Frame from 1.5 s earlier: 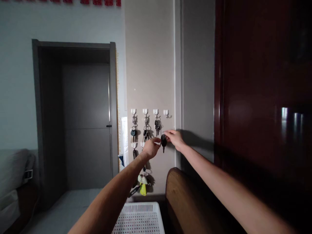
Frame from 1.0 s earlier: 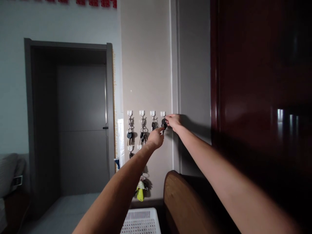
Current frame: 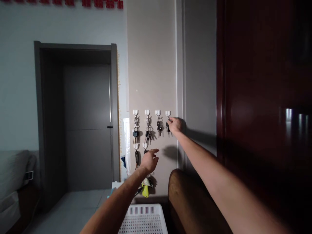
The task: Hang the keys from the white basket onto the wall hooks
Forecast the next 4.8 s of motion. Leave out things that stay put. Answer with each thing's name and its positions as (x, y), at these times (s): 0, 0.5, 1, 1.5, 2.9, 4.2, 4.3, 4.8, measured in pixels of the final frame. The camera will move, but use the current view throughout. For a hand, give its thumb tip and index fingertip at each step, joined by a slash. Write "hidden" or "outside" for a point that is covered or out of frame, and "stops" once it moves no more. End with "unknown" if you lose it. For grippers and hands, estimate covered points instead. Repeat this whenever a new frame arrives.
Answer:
keys on silver clip with blue tag: (136, 131) (136, 131) (136, 131) (136, 131) (136, 114) hidden hidden hidden
strap keychain with black fob: (137, 159) (137, 159) (137, 159) (137, 159) (137, 159) (135, 171) (136, 162) (135, 182)
strap keychain with yellow charm: (146, 187) (146, 187) (146, 187) (146, 187) (146, 187) (144, 185) (145, 186) (142, 197)
left hand: (156, 158)/(158, 150) (147, 214)/(151, 205) (142, 214)/(145, 206) (140, 137)/(135, 134) (134, 113)/(134, 118) (136, 175)/(134, 171) (138, 168)/(137, 166) (137, 180)/(138, 181)
right hand: (168, 121)/(168, 119) (160, 173)/(157, 170) (158, 183)/(156, 183) (166, 129)/(170, 127) unknown

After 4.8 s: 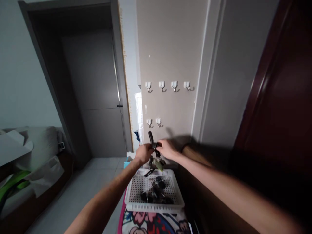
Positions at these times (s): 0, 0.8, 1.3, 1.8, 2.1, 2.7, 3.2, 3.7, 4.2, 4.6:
strap keychain with yellow charm: (158, 164) (160, 183) (160, 183) (159, 182) (158, 181) (159, 182) (156, 182) (160, 184) (163, 182) (164, 173)
left hand: (153, 151)/(153, 152) (157, 184)/(157, 179) (158, 187)/(157, 184) (153, 185)/(155, 183) (153, 185)/(156, 184) (152, 191)/(155, 190) (154, 174)/(155, 168) (157, 155)/(156, 148) (164, 156)/(162, 153) (165, 145)/(163, 146)
right hand: (157, 148)/(157, 150) (170, 192)/(166, 190) (170, 196)/(166, 193) (164, 192)/(160, 186) (164, 194)/(160, 191) (165, 182)/(161, 184) (160, 174)/(159, 175) (160, 163)/(159, 162) (163, 151)/(162, 154) (164, 140)/(165, 140)

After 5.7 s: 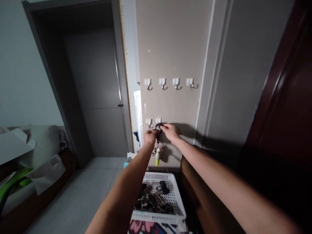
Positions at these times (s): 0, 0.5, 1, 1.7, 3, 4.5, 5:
strap keychain with black fob: hidden hidden hidden hidden (151, 161) (149, 141) (150, 148)
left hand: (156, 132)/(155, 133) (159, 142)/(159, 140) (148, 190)/(149, 186) (147, 193)/(148, 190) (153, 160)/(151, 157) (148, 134)/(147, 131) (147, 134)/(152, 125)
right hand: (161, 127)/(160, 126) (160, 133)/(160, 132) (163, 194)/(160, 191) (163, 209)/(162, 207) unknown

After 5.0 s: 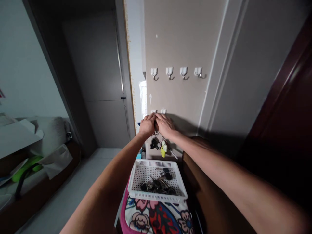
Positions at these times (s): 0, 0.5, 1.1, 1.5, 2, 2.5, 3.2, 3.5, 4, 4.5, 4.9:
keys on silver clip with blue tag: hidden hidden hidden hidden hidden (161, 169) (164, 154) (163, 155) (162, 159) (161, 161) (155, 139)
left hand: (152, 124)/(156, 116) (150, 131)/(154, 123) (154, 182)/(158, 178) (155, 179)/(159, 174) (160, 176)/(159, 172) (158, 171)/(158, 167) (162, 159)/(162, 158) (158, 156)/(156, 153) (154, 156)/(153, 150) (160, 150)/(159, 144) (158, 129)/(156, 125)
right hand: (157, 123)/(153, 119) (160, 132)/(156, 129) (173, 178)/(170, 177) (170, 170)/(167, 172) (171, 176)/(167, 178) (165, 164)/(161, 165) (166, 149)/(167, 145) (166, 151)/(166, 146) (165, 154)/(163, 151) (159, 156)/(157, 157) (159, 150)/(156, 150)

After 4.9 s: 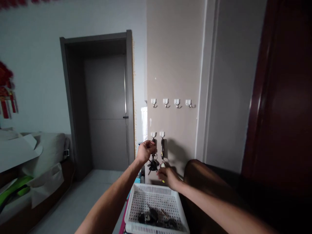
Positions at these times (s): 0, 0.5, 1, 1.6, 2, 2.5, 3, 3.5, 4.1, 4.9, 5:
keys on silver clip: hidden hidden hidden hidden hidden hidden hidden hidden (159, 191) (165, 132) (164, 129)
keys on silver clip with blue tag: (154, 161) (157, 160) (158, 142) (156, 119) stops
left hand: (157, 150)/(155, 147) (157, 146)/(155, 140) (156, 135)/(155, 130) (151, 123)/(155, 115) (151, 147)/(153, 140) (146, 220)/(151, 213) (145, 209)/(149, 205) (150, 218)/(154, 210) (163, 197)/(163, 192) (163, 129)/(164, 132) (161, 124)/(163, 126)
right hand: (158, 173)/(156, 172) (157, 158)/(156, 158) (157, 136)/(156, 138) (153, 111)/(153, 113) (156, 126)/(155, 125) (161, 220)/(159, 219) (165, 226)/(162, 227) (166, 219)/(166, 220) (159, 180)/(159, 182) (167, 120)/(166, 119) (166, 117)/(167, 114)

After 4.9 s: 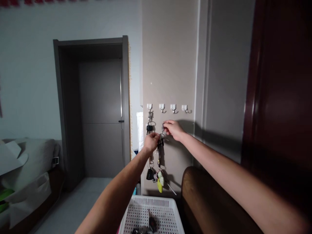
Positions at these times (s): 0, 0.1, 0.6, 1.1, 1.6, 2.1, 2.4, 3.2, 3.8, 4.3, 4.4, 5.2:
small bunch of black-headed keys: hidden hidden hidden outside outside outside outside (154, 198) (161, 181) (162, 169) (161, 170) (166, 157)
keys on silver clip: (161, 138) (160, 135) (162, 125) stops
left hand: (159, 136)/(160, 138) (158, 130)/(159, 132) (159, 122)/(160, 122) (157, 139)/(158, 135) (142, 225)/(144, 217) outside/(149, 231) outside (156, 190)/(154, 185) (160, 180)/(162, 178) (160, 165)/(158, 162) (161, 161)/(158, 159) (167, 149)/(165, 145)
right hand: (163, 126)/(162, 124) (162, 122)/(163, 120) (162, 110)/(163, 111) (166, 116)/(165, 116) (160, 217)/(157, 219) outside outside (155, 194)/(153, 197) (161, 172)/(160, 174) (166, 165)/(163, 167) (166, 167)/(162, 167) (167, 155)/(165, 155)

